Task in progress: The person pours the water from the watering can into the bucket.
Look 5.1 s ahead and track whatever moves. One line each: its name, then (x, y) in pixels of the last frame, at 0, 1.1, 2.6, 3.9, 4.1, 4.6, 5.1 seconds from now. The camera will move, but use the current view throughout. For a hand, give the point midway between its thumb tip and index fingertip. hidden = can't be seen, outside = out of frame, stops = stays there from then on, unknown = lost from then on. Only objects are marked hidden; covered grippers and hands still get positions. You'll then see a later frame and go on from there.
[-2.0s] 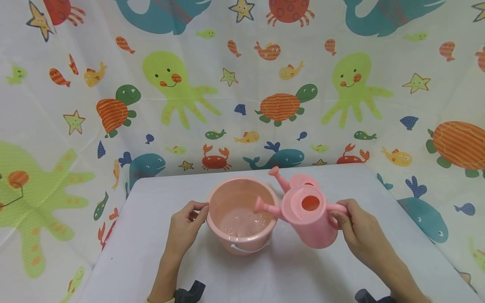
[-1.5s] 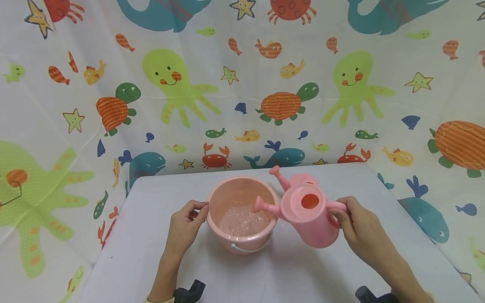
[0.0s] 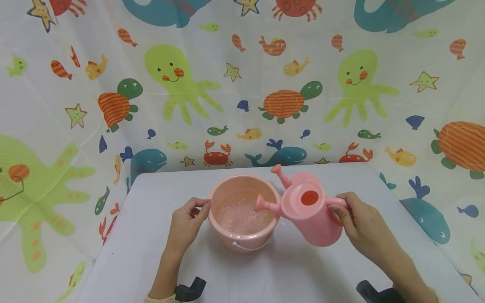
right hand: (328, 207) (326, 206) (323, 203) (321, 201) stops

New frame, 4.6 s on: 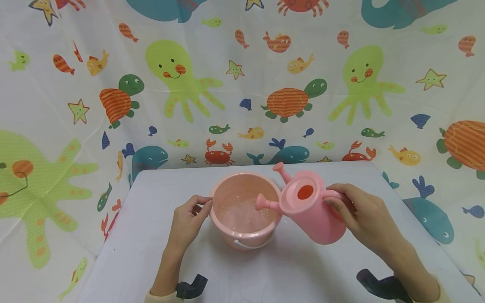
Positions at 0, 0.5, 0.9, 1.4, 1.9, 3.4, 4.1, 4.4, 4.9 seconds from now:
right hand: (324, 199) (323, 199) (323, 199) (321, 199) (319, 199) (313, 197) stops

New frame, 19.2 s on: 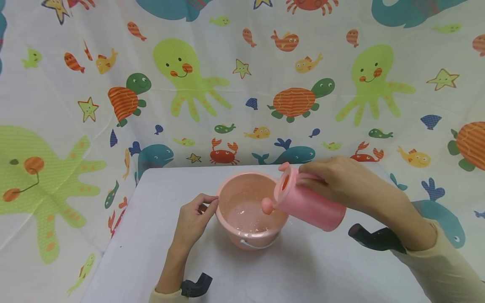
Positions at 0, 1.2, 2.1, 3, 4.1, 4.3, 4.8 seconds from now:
large pink watering can: (308, 199) (308, 200) (312, 199) (312, 199) (318, 201) (320, 204) (331, 208)
right hand: (301, 190) (292, 186) (306, 186) (321, 194) (335, 202) (339, 204) (353, 206)

